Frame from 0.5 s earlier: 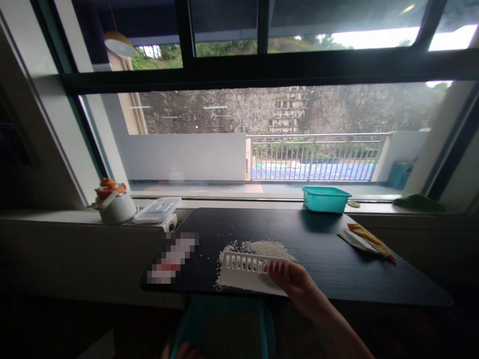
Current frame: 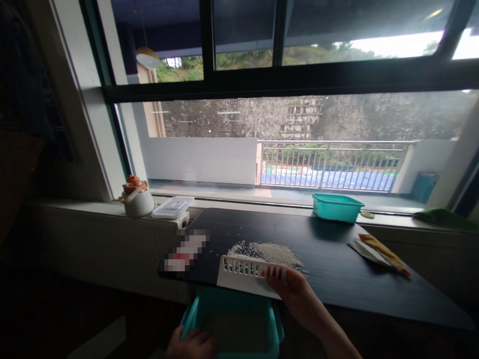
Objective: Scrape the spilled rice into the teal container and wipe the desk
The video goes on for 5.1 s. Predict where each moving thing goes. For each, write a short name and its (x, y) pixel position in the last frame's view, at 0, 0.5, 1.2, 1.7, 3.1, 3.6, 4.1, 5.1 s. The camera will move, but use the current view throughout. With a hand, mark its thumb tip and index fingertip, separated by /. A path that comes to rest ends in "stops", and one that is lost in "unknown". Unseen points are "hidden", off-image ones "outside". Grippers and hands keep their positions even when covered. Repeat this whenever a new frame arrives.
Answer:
white slotted plastic scraper: (251, 274) (250, 271) (261, 268) (262, 268) (266, 262) (261, 262) (262, 266) (237, 252)
teal plastic container: hidden hidden (238, 329) (239, 329) (238, 329) (238, 328) (238, 329) (226, 327)
pile of white rice: (263, 255) (267, 255) (261, 265) (261, 265) (255, 266) (257, 266) stops
right hand: (267, 274)/(262, 280) (265, 268)/(259, 273) (276, 267)/(271, 270) (277, 266)/(271, 268) (279, 261)/(273, 262) (273, 260)/(268, 262) (276, 264)/(270, 267) (246, 245)/(244, 250)

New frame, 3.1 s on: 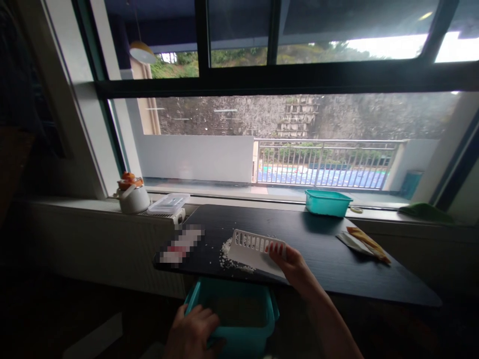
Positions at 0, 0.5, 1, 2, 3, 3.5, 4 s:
white slotted plastic scraper: (257, 251) (252, 252) (254, 255) (230, 243) (243, 244) (245, 256) (246, 256)
teal plastic container: (231, 314) (231, 314) (231, 314) (219, 313) (225, 312) stops
pile of white rice: (247, 255) (249, 255) (251, 254) (251, 255) (254, 253) (254, 247) (255, 247)
left hand: (213, 340)/(214, 342) (213, 342)/(215, 342) (213, 340)/(215, 340) (203, 337)/(204, 336) (208, 338)/(210, 338) stops
right hand: (269, 250)/(264, 252) (263, 249)/(259, 252) (266, 253)/(262, 256) (239, 236)/(237, 242) (253, 240)/(251, 244) (260, 252)/(255, 255) (261, 253)/(256, 257)

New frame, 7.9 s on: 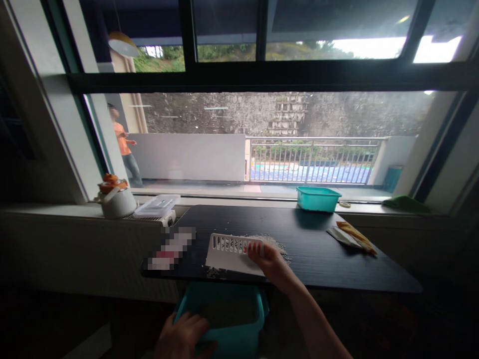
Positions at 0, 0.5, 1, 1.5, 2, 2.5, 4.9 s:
white slotted plastic scraper: (236, 253) (234, 255) (249, 252) (255, 256) (258, 252) (251, 260) (235, 257)
pile of white rice: (249, 250) (249, 247) (237, 254) (236, 260) (235, 259) (243, 249) (248, 250)
right hand: (248, 249)/(244, 254) (247, 250)/(242, 255) (264, 251)/(260, 253) (271, 253)/(266, 253) (272, 250)/(267, 249) (266, 256)/(261, 259) (248, 253)/(244, 257)

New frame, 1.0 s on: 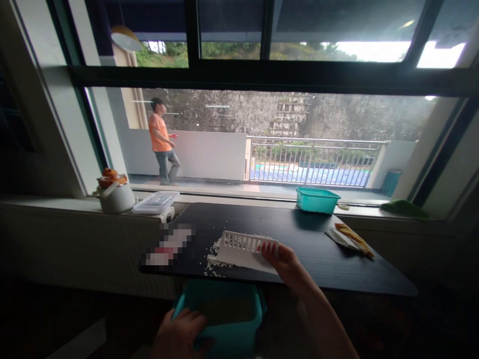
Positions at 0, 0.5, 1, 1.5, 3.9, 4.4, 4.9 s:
white slotted plastic scraper: (248, 251) (253, 256) (257, 251) (249, 259) (233, 256) (230, 255) (234, 256)
pile of white rice: (236, 253) (235, 258) (233, 257) (242, 248) (247, 249) stops
left hand: (204, 341)/(205, 340) (209, 336)/(208, 342) (212, 335)/(212, 340) (213, 337)/(213, 341) (208, 337)/(209, 338) stops
right hand: (262, 251)/(258, 253) (269, 253)/(264, 253) (271, 250)/(265, 249) (264, 256)/(259, 258) (247, 252)/(242, 256) (244, 250)/(240, 254) (249, 253)/(243, 255)

